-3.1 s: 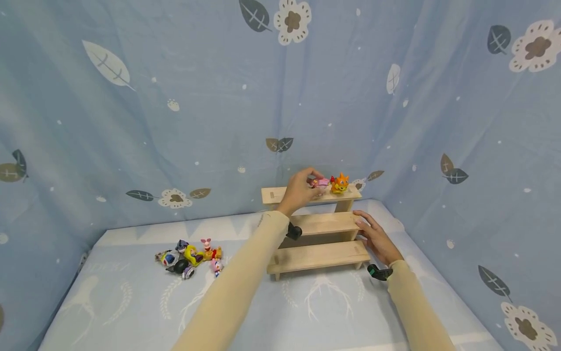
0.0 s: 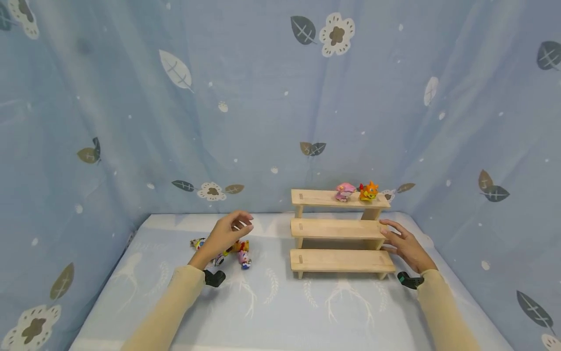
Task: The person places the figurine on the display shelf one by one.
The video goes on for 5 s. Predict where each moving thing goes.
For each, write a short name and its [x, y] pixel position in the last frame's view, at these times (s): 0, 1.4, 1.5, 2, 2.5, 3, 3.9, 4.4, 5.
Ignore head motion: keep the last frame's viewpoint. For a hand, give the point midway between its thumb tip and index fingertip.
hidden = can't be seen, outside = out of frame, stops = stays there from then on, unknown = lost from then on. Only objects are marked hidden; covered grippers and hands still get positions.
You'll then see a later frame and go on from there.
left hand: [250, 224] [209, 242] [210, 243] [218, 241] [222, 243] [225, 244] [226, 246] [225, 244] [226, 234]

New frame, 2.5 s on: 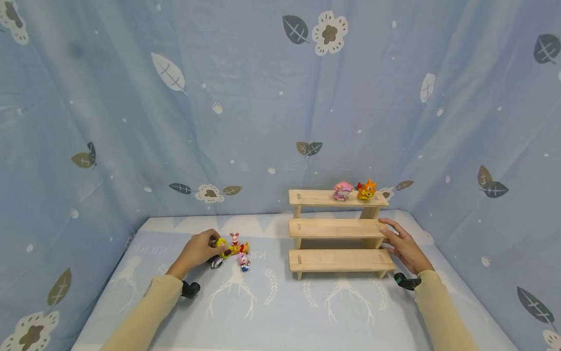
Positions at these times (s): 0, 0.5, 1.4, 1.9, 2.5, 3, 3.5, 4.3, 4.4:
yellow-haired figurine: [222, 246] [226, 245] [224, 246] [224, 246] [223, 237] [221, 232] [225, 227] [232, 221] [233, 220]
left hand: [220, 245] [223, 245] [224, 248] [223, 246] [224, 236] [222, 230] [225, 225] [232, 219] [233, 218]

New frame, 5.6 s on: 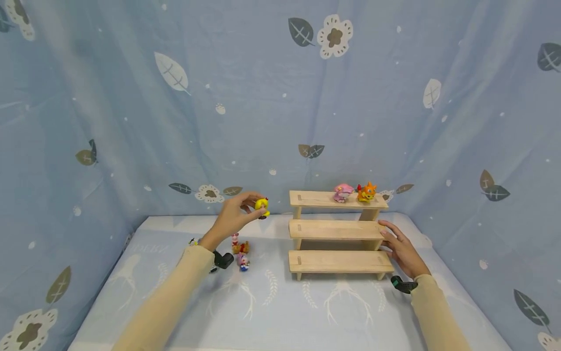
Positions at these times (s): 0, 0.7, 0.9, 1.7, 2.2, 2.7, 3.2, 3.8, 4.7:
yellow-haired figurine: [262, 207] [283, 198] [287, 197] [308, 193] [313, 192] stops
left hand: [262, 205] [283, 197] [288, 195] [309, 191] [315, 191] [318, 191] [318, 191] [303, 193] [270, 211]

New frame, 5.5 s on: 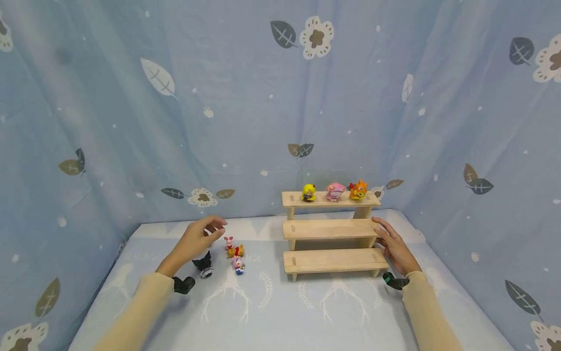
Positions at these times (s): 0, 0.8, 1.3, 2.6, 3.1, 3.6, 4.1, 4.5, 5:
black and purple Kuromi figurine: [203, 265] [203, 265] [204, 267] [211, 258] [207, 249] [204, 249] [209, 244] [217, 239] [225, 232]
left hand: [223, 228] [201, 251] [206, 257] [212, 264] [209, 253] [209, 254] [212, 244] [218, 238] [227, 232]

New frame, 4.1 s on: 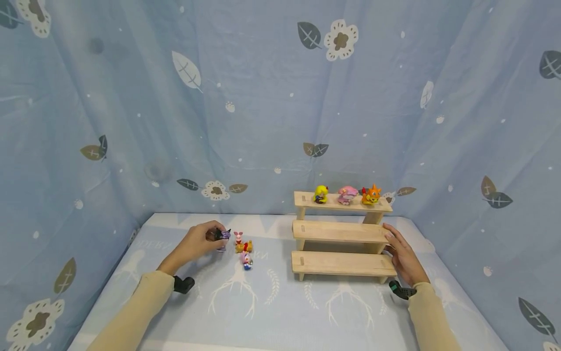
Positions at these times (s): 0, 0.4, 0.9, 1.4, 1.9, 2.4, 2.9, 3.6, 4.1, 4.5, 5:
black and purple Kuromi figurine: [221, 237] [229, 232] [238, 226] [248, 222] [260, 219] [271, 217] [284, 217] [306, 221] [315, 223] stops
left hand: [223, 238] [229, 232] [238, 227] [247, 223] [259, 219] [271, 218] [283, 218] [305, 221] [313, 222] [316, 223] [317, 225]

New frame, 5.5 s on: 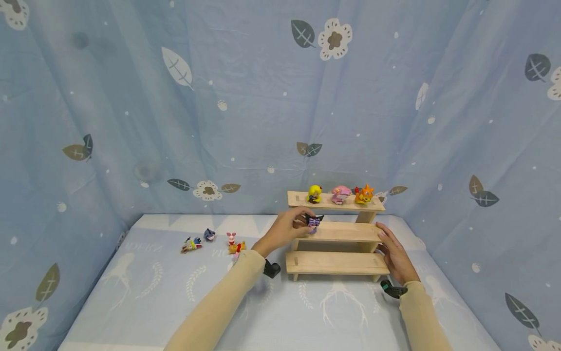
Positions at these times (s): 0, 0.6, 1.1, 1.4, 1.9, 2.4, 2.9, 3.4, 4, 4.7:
left hand: [311, 224] [292, 217] [271, 222] [260, 226] [240, 230] [231, 236] [232, 245] [230, 250] stops

